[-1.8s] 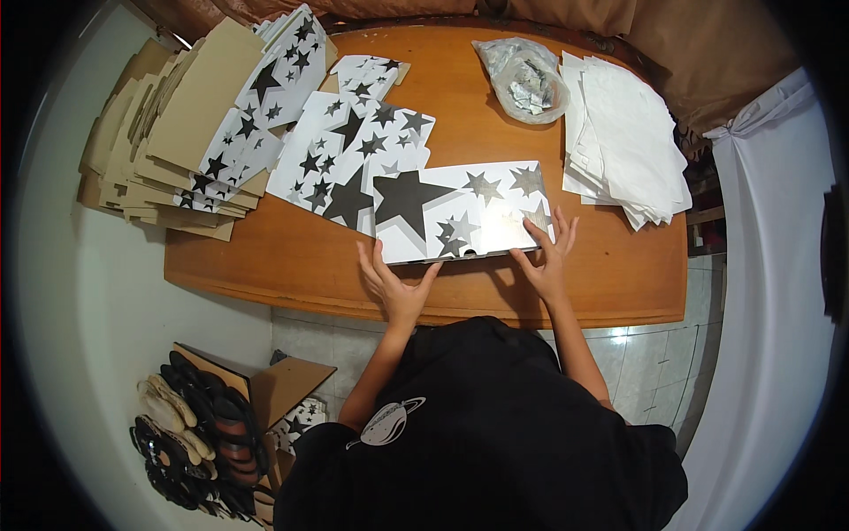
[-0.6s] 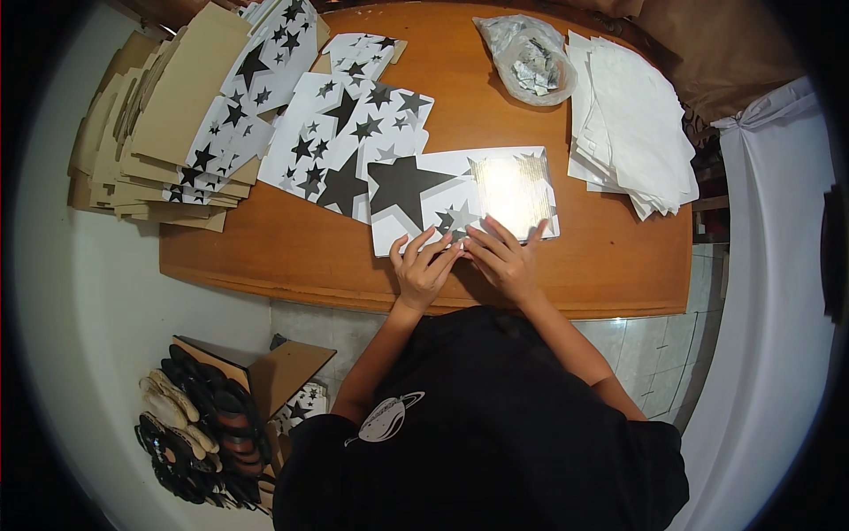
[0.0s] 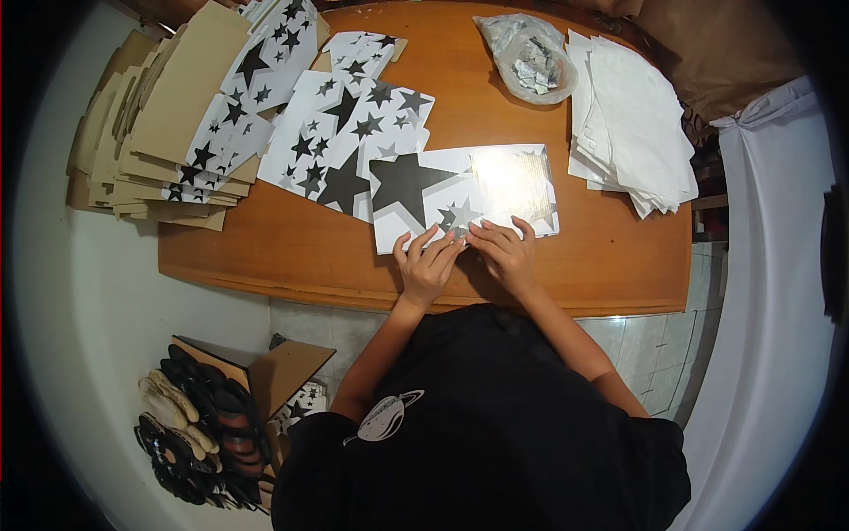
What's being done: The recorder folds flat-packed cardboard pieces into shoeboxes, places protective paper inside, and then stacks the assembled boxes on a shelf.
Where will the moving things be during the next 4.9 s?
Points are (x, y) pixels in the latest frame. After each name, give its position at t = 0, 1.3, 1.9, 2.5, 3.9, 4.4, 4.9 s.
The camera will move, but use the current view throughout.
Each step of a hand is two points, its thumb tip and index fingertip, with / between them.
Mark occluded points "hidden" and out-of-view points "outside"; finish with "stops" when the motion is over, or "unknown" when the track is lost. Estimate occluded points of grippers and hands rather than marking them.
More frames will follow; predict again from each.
assembled star-patterned shoebox: (462, 198) (461, 192) (481, 209) (459, 268) hidden hidden hidden
left hand: (458, 250)/(458, 241) (507, 252)/(539, 179) (495, 266)/(553, 195) (485, 329)/(569, 201) unknown
right hand: (479, 248)/(471, 237) (530, 235)/(552, 198) (552, 263)/(563, 223) (556, 200)/(530, 211) unknown

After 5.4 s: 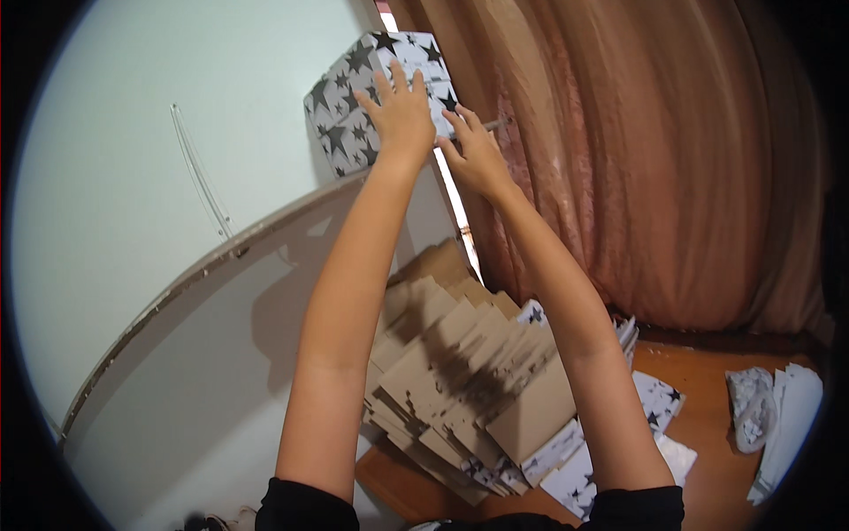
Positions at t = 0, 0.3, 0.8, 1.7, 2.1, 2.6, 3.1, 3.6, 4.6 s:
flat-pack star-patterned shoebox: (659, 438) (659, 438) (659, 438) (671, 481) (691, 476) (677, 506) (658, 521) (661, 518) (688, 518)
left hand: (421, 113)/(413, 72) (506, 278)/(500, 241) (583, 510)/(592, 485) (619, 512)/(628, 504) (627, 488)/(632, 493) (631, 503)/(629, 482) outside (622, 524)/(611, 505) (613, 524)/(617, 502)
right hand: (439, 144)/(445, 113) (518, 277)/(517, 242) (598, 506)/(609, 491) outside/(683, 518) (705, 508)/(724, 486) outside/(686, 520) outside/(663, 514) (665, 530)/(668, 508) (715, 514)/(727, 493)

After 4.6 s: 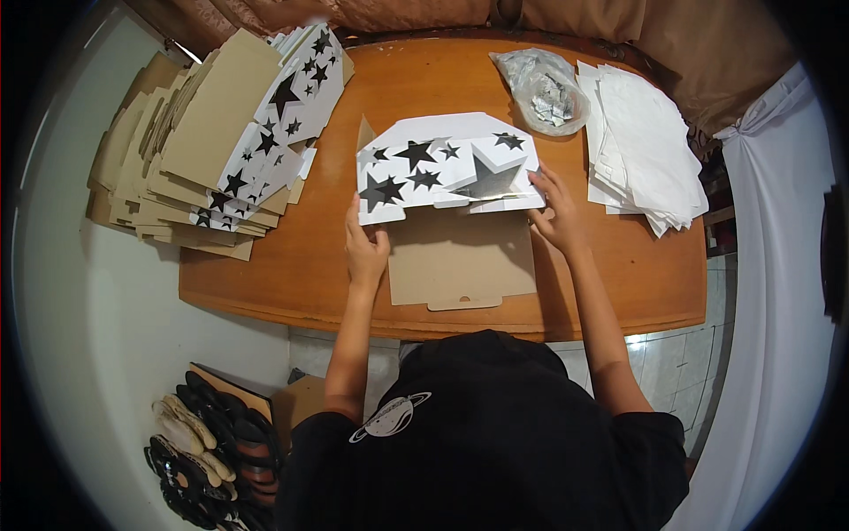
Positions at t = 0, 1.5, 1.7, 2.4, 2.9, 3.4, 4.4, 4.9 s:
flat-pack star-patterned shoebox: (451, 199) (454, 208) (461, 223) (458, 207) (459, 213) (454, 221) (461, 221) (463, 221)
left hand: (374, 228)/(354, 196) (387, 254)/(375, 233) (400, 295)/(378, 280) (381, 243)/(363, 233) (415, 269)/(345, 241) (418, 271)/(367, 234) (414, 271)/(416, 245) (430, 255)/(416, 226)
right hand: (532, 208)/(532, 177) (545, 237)/(543, 218) (540, 272)/(553, 252) (537, 223)/(544, 204) (535, 252)/(564, 202) (469, 175)/(465, 146) unknown

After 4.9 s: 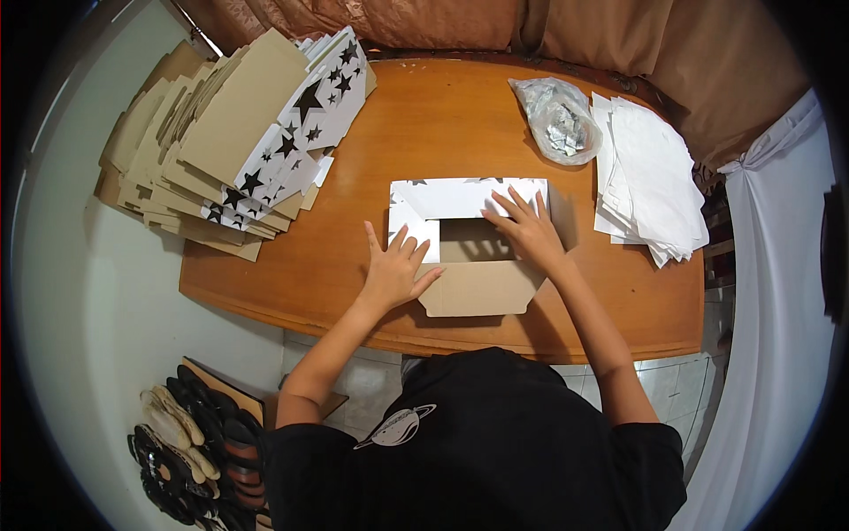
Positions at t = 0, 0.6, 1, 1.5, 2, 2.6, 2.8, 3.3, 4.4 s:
flat-pack star-patterned shoebox: (474, 242) (473, 239) (471, 237) (470, 240) (469, 229) (468, 227) (468, 225) (470, 220) (477, 212)
left hand: (439, 272)/(427, 244) (503, 267)/(496, 219) (503, 268)/(496, 217) (449, 287)/(445, 246) (419, 288)/(397, 258) (457, 269)/(447, 241) (458, 268)/(446, 243) (477, 252)/(462, 210) (525, 256)/(551, 201)
right hand: (513, 231)/(487, 213) (528, 272)/(538, 236) (496, 281)/(512, 240) (528, 304)/(530, 263) (535, 269)/(538, 249) (495, 268)/(508, 232) (496, 267)/(507, 235) (506, 274)/(519, 242) (528, 280)/(553, 255)

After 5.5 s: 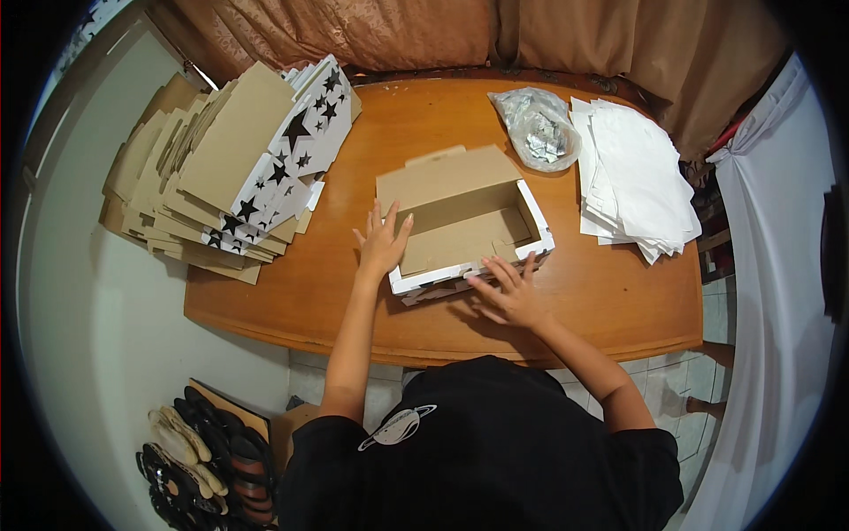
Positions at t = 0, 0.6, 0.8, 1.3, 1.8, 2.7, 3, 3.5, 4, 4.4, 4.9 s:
flat-pack star-patterned shoebox: (464, 226) (444, 237) stops
white tissue paper sheet: hidden hidden (639, 170) (646, 176) (632, 223) (443, 212) (444, 219) (423, 227) (427, 233) stops
left hand: (411, 221)/(397, 202) (520, 241)/(514, 208) (569, 241)/(574, 210) (609, 238)/(618, 218) (584, 209)/(581, 186) (411, 247)/(394, 220) (419, 247)/(396, 220) (414, 260)/(399, 221) (428, 294)/(442, 266) (418, 294)/(422, 271) (430, 292)/(426, 279)
right hand: (476, 308)/(468, 281) (534, 255)/(541, 229) (581, 236)/(587, 218) (622, 246)/(624, 238) (577, 276)/(579, 270) (495, 224)/(492, 200) (508, 208)/(508, 183) (462, 245)/(456, 207) (477, 271)/(450, 241) (487, 292)/(467, 278) (478, 304)/(462, 286)

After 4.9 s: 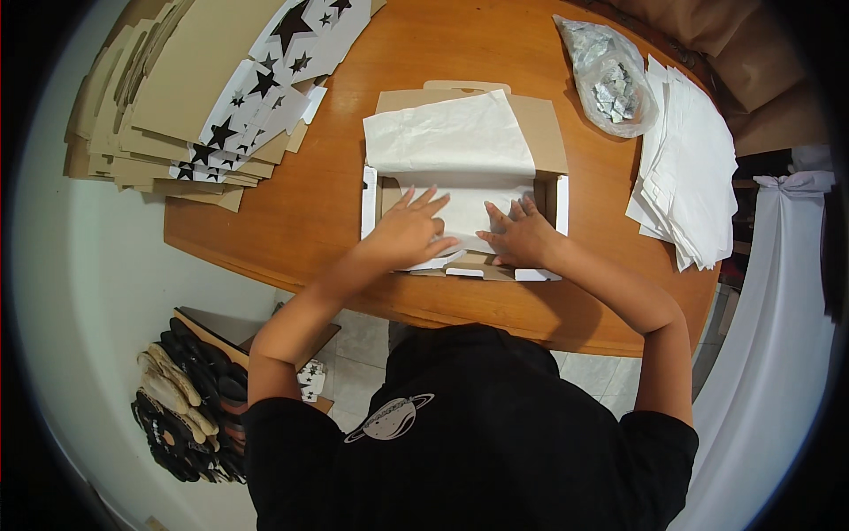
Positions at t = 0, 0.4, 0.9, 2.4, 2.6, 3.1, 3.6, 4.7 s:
small silica gel packet: hidden hidden hidden hidden hidden hidden (611, 107) (456, 239)
left hand: (446, 246)/(441, 226) (450, 270)/(459, 261) (427, 256)/(463, 221) (426, 189)/(453, 138) (445, 191)/(474, 136) (586, 141)/(591, 117) (574, 151)/(580, 123) (403, 157)/(395, 126)
right hand: (497, 265)/(482, 237) (507, 260)/(480, 243) (497, 241)/(468, 222) (501, 185)/(496, 137) (512, 181)/(514, 135) (598, 122)/(603, 105) (605, 101)/(605, 92) (551, 155)/(568, 134)

